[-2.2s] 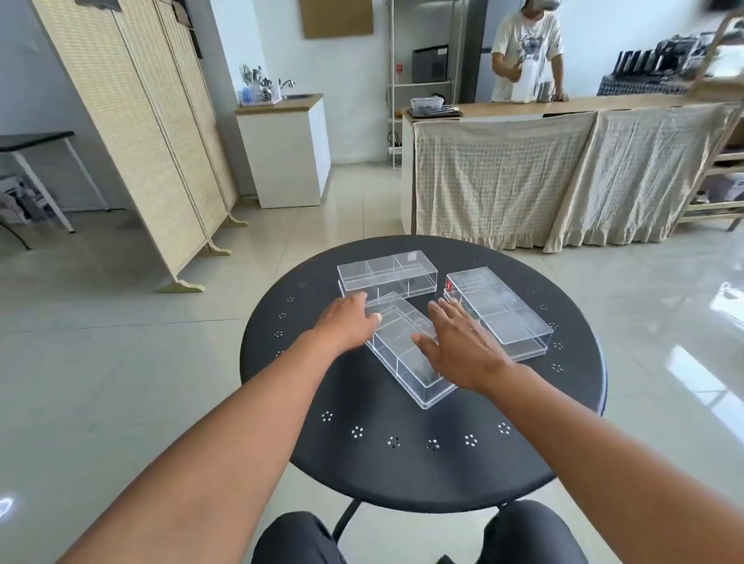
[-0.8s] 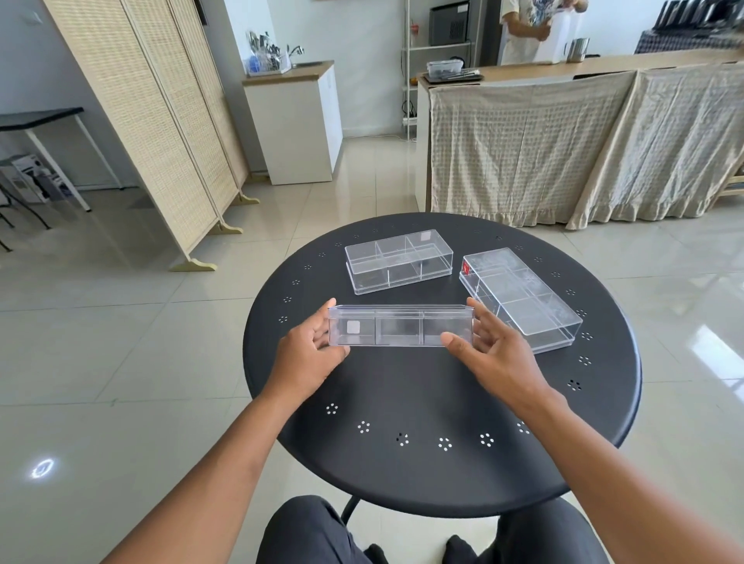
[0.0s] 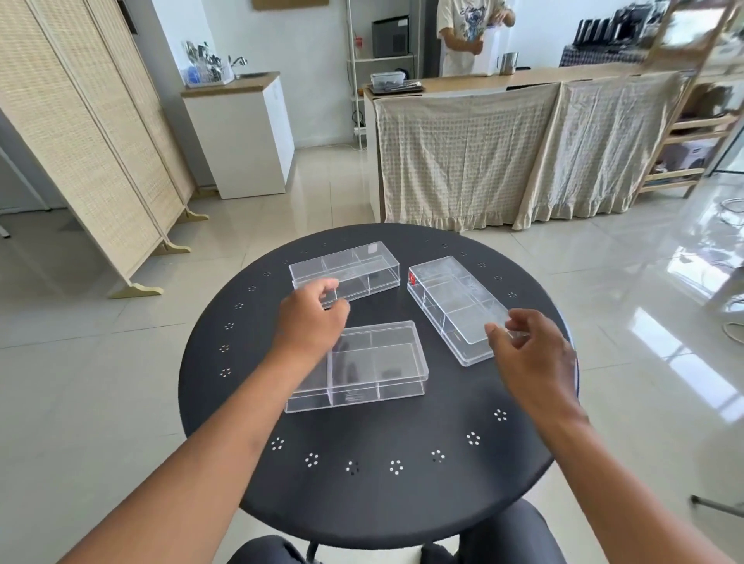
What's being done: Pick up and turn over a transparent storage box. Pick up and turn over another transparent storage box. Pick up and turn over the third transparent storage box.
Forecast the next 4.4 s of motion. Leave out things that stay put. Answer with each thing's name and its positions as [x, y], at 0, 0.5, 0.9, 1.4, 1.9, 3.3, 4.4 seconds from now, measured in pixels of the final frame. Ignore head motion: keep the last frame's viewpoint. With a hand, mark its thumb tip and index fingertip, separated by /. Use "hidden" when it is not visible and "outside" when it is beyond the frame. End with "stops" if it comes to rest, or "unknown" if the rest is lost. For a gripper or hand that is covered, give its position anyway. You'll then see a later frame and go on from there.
transparent storage box: [460, 308] [475, 305] [475, 292] [474, 288] [478, 300] [491, 305] [491, 305]
left hand: [339, 305]/[339, 287] [429, 277]/[419, 283] [423, 277]/[417, 272] [431, 290]/[417, 273] [425, 300]/[419, 286] [304, 276]/[303, 283] [290, 270]/[282, 271]
right hand: [491, 326]/[504, 321] [515, 312]/[530, 337] [526, 308]/[536, 293] [523, 295]/[535, 273] [536, 314]/[544, 292] [378, 251]/[389, 261] [377, 265]/[381, 262]

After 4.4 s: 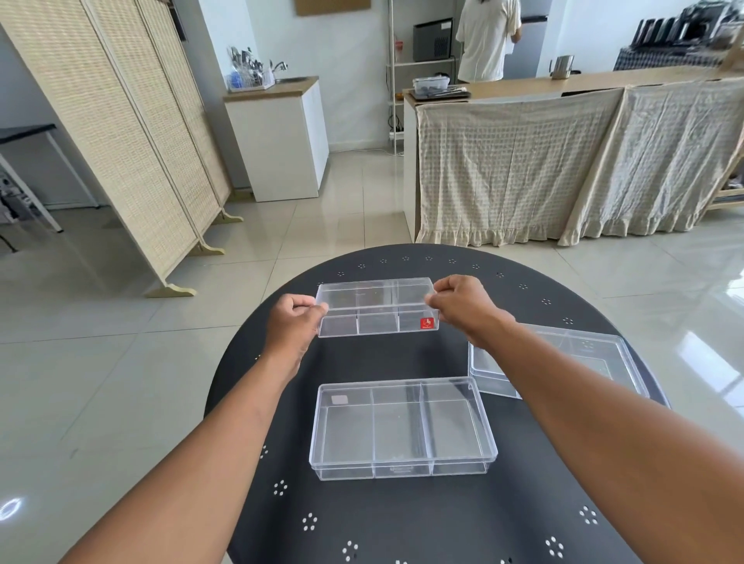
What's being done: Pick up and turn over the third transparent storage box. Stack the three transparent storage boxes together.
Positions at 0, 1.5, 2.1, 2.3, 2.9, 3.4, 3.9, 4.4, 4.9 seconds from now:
transparent storage box: [402, 428] [402, 428] [402, 428] [402, 428] [402, 428] [402, 428] [400, 417] [356, 367] [339, 321]
transparent storage box: [378, 307] [348, 320] [348, 294] [340, 277] stops
left hand: [330, 306]/[320, 305] [295, 311]/[277, 328] [294, 294]/[292, 298] [292, 278]/[289, 280] [293, 277]/[287, 284] [296, 333]/[297, 342] [328, 426]/[318, 436] [285, 374]/[283, 398] [281, 317]/[278, 330]
right hand: [426, 301]/[430, 296] [390, 278]/[399, 274] [395, 277]/[398, 282] [389, 262]/[391, 272] [384, 265]/[392, 281] [416, 292]/[428, 313] [487, 403]/[509, 433] [431, 355]/[449, 389] [397, 302]/[406, 326]

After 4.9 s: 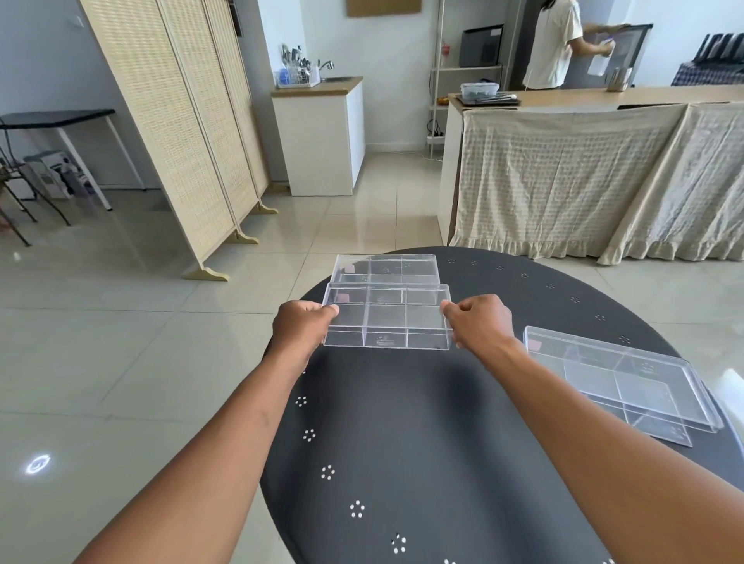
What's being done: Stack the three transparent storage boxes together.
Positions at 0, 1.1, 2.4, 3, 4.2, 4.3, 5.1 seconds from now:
transparent storage box: [616, 381] [616, 381] [607, 383] [478, 362] [380, 361] stops
left hand: [336, 306]/[331, 318] [331, 308]/[327, 312] [540, 365]/[532, 380] [406, 354]/[399, 371] [318, 356]/[319, 371] [319, 357]/[320, 370] [310, 354]/[307, 357]
right hand: [450, 302]/[458, 327] [443, 300]/[455, 323] [712, 388]/[722, 419] [562, 361]/[576, 398] [448, 353]/[456, 376] [448, 352]/[457, 373] [455, 345]/[467, 378]

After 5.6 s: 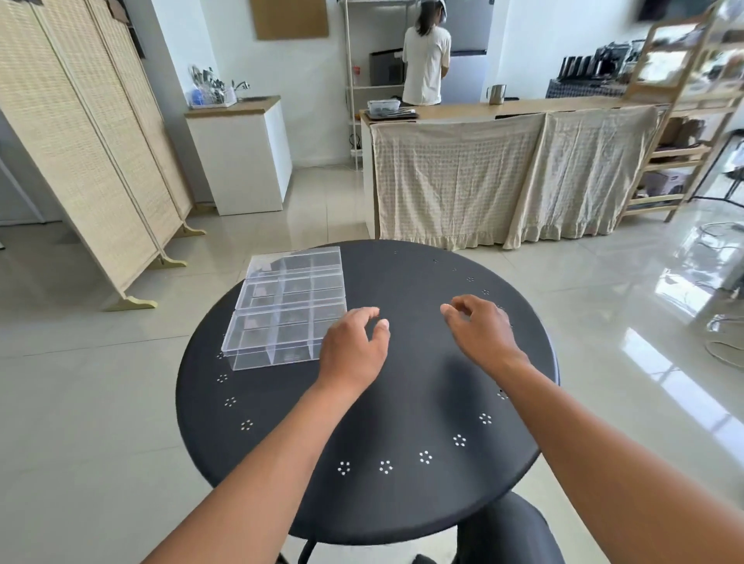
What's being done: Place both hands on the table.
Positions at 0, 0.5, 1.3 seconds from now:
left hand: [386, 321]/[380, 311] [421, 354]/[395, 329] [420, 343]/[396, 318]
right hand: [447, 305]/[454, 302] [446, 346]/[462, 328] [445, 340]/[459, 321]

